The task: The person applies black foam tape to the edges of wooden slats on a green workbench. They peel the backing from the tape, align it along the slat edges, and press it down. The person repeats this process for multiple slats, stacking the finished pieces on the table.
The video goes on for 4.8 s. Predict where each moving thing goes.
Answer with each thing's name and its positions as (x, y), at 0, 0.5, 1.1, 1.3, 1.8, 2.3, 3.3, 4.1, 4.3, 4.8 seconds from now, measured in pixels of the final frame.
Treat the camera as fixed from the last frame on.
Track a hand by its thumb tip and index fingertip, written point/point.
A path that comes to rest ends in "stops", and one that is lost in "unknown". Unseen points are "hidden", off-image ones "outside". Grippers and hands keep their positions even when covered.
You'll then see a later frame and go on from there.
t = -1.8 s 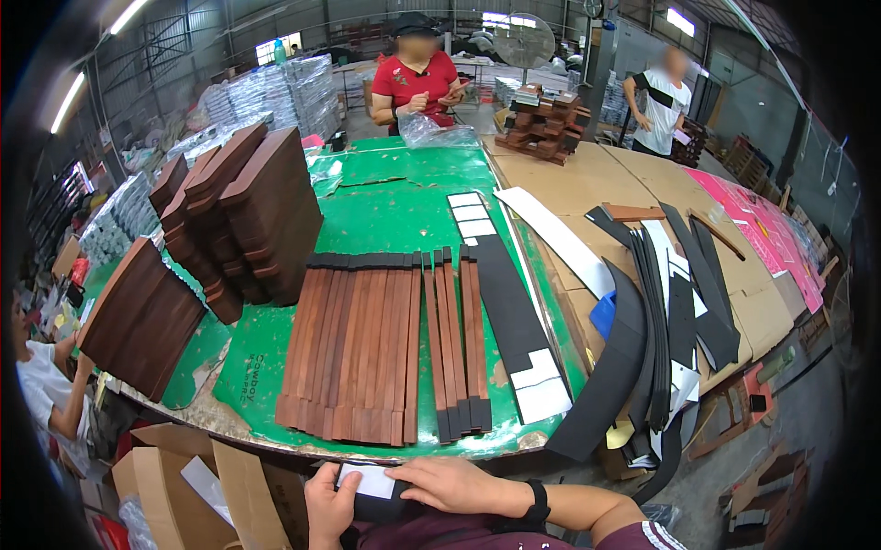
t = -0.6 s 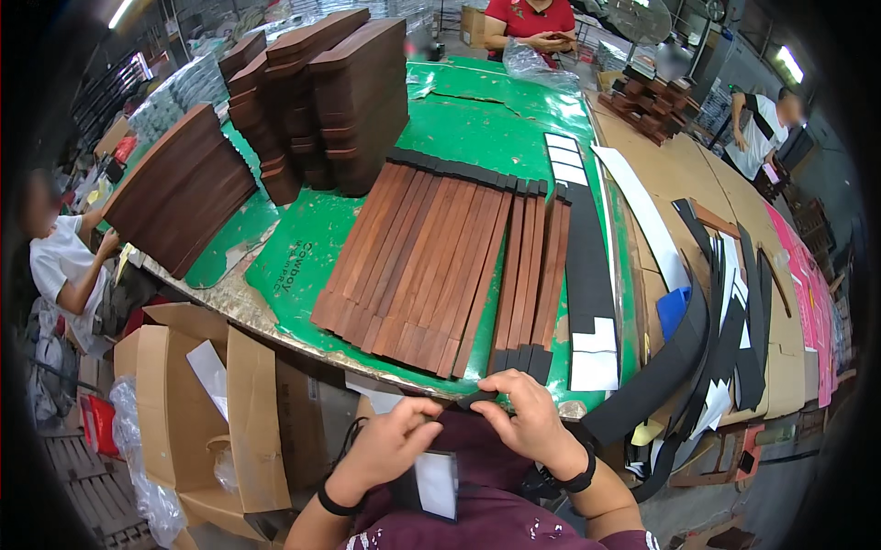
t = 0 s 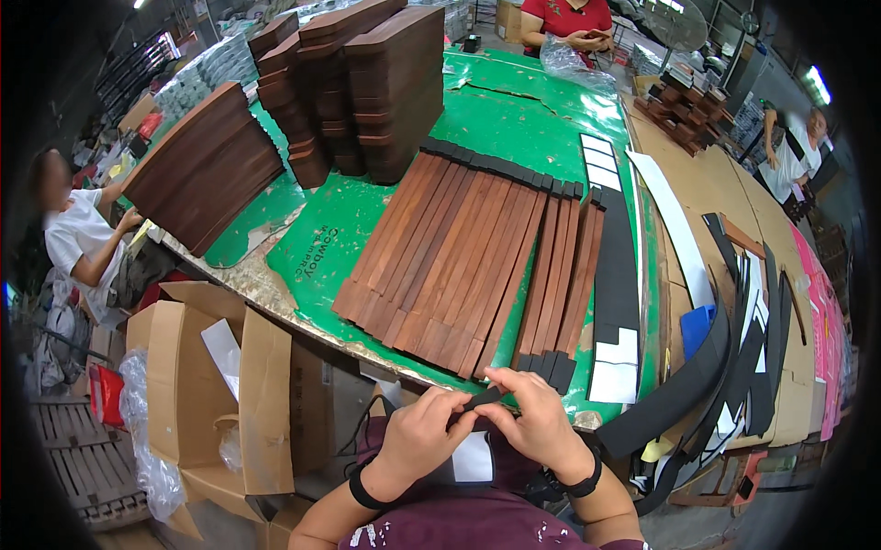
short black foam tape strip: (482, 399) (475, 385) (489, 376) stops
left hand: (474, 413)/(463, 397) (473, 404)/(457, 392) (482, 400)/(463, 388) stops
right hand: (476, 416)/(487, 370) (486, 390)/(500, 337) (492, 404)/(504, 328) (491, 401)/(502, 330) (489, 400)/(503, 333) (489, 400)/(501, 333) (487, 401)/(491, 340) stops

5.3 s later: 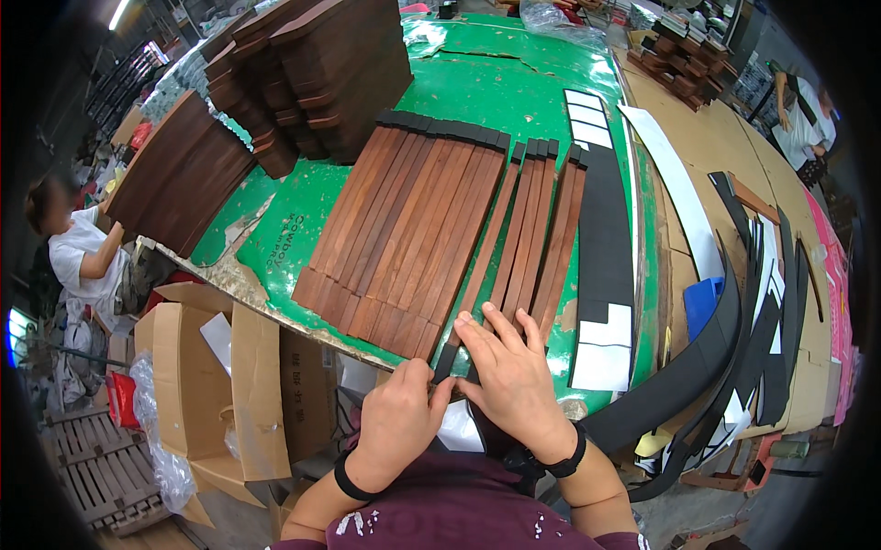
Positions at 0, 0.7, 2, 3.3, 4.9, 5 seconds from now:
black foam sheet with white backing: (454, 429) (454, 429) (454, 429) (410, 414) (418, 410) (419, 423)
left hand: (447, 384)/(425, 381) (449, 381)/(430, 381) (449, 385)/(430, 383) (378, 397)/(381, 395) (369, 377)/(371, 380) (368, 378)/(370, 379)
right hand: (459, 381)/(459, 322) (459, 381)/(445, 330) (461, 382)/(443, 336) (432, 411)/(403, 399) (415, 419)/(409, 418) (421, 409)/(418, 407)

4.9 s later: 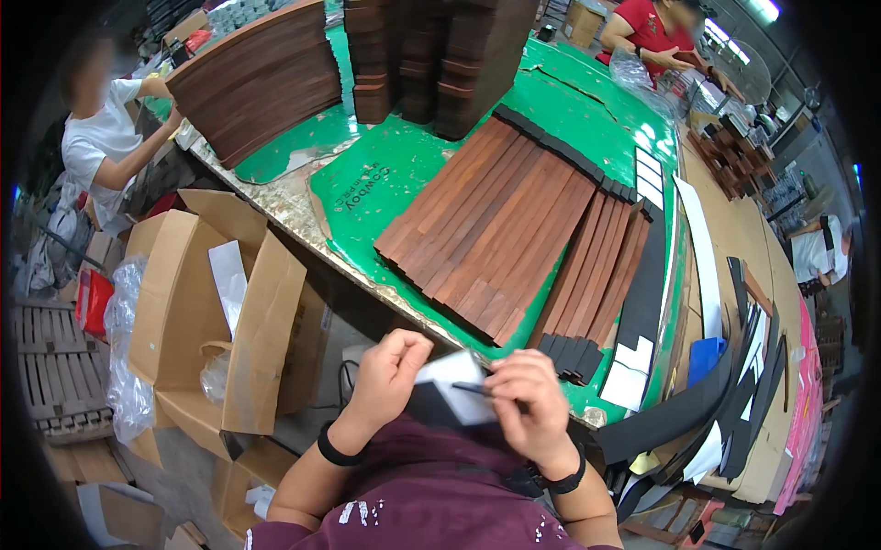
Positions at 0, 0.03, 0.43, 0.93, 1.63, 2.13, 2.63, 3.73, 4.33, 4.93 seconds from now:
black foam sheet with white backing: (447, 392) (445, 405) (485, 413) stops
short black foam tape strip: (471, 388) (483, 382) (501, 359) (486, 352) (501, 345) stops
left hand: (427, 346)/(424, 350) (427, 347)/(423, 349) (487, 378)/(479, 347) (482, 370)/(472, 355) (499, 366)/(486, 351) (496, 364)/(485, 350) (494, 365)/(479, 354) stops
right hand: (479, 396)/(486, 392) (489, 387)/(500, 382) (507, 367)/(524, 352) (510, 359)/(542, 307) (503, 377)/(533, 306) (501, 377)/(532, 306) (500, 377)/(533, 305) (498, 376)/(529, 306) (498, 373)/(507, 316) (501, 370)/(504, 324)

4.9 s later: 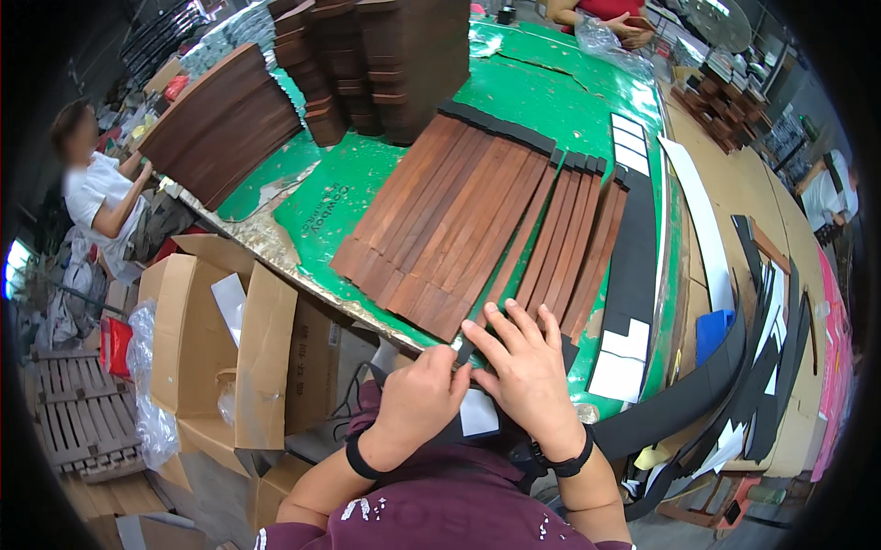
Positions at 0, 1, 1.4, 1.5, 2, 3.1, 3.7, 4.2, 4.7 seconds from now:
right hand: (476, 372)/(468, 326) (479, 368)/(492, 309) (478, 369)/(488, 312) (478, 370)/(488, 313) (478, 372)/(487, 312) (478, 371)/(484, 312) (475, 368)/(464, 327) stops

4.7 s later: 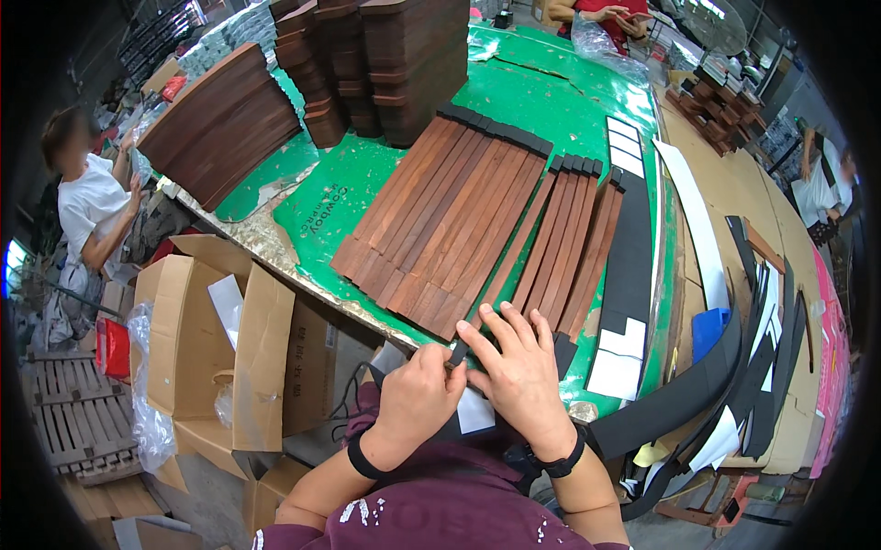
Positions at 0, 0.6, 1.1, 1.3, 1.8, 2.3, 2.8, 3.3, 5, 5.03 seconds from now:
black foam sheet with white backing: (465, 414) (426, 403) (412, 387) (404, 393) (422, 412) (452, 421) stops
short black foam tape strip: (458, 352) (498, 341) (498, 341) (498, 341) hidden hidden hidden hidden hidden hidden
short black foam tape strip: hidden hidden hidden hidden (426, 376) (439, 362) (445, 353) (451, 366) (450, 351) (450, 351)
left hand: (463, 367)/(445, 358) (425, 352)/(412, 350) (417, 351)/(411, 346) (422, 350)/(416, 345) (437, 363)/(423, 343) (440, 376)/(428, 354) (444, 367)/(434, 347) (447, 379)/(441, 359) (453, 364)/(436, 356) (453, 364)/(436, 356)
right hand: (469, 370)/(464, 326) (454, 414)/(452, 382) (419, 410)/(409, 394) (417, 411)/(405, 404) (436, 388)/(431, 386) (454, 361)/(454, 350) (467, 360)/(467, 330) (472, 363)/(485, 303) (462, 368)/(472, 305) (462, 368)/(472, 305)

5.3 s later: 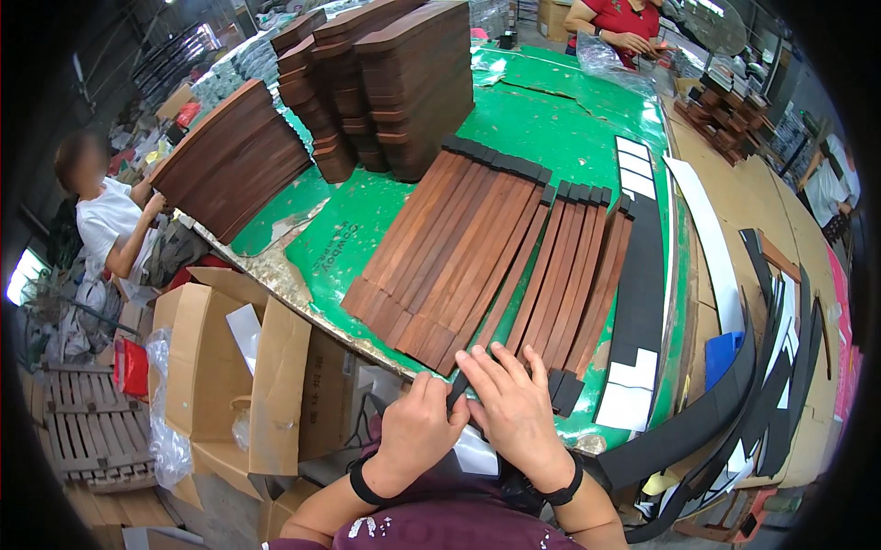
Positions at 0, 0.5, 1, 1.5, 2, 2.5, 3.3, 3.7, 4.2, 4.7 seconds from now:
left hand: (461, 399)/(446, 390) (463, 411)/(443, 395) (452, 396)/(434, 392) (457, 396)/(438, 388) (452, 392)/(433, 387) (454, 388)/(434, 384) (451, 412)/(435, 408) (454, 417)/(432, 411) (455, 412)/(434, 410) (455, 410)/(433, 410)
right hand: (471, 401)/(462, 353) (472, 400)/(460, 362) (461, 395)/(465, 352) (460, 391)/(466, 346) (461, 390)/(468, 348) (538, 376)/(584, 312) (470, 415)/(477, 350) (469, 405)/(477, 347) stops

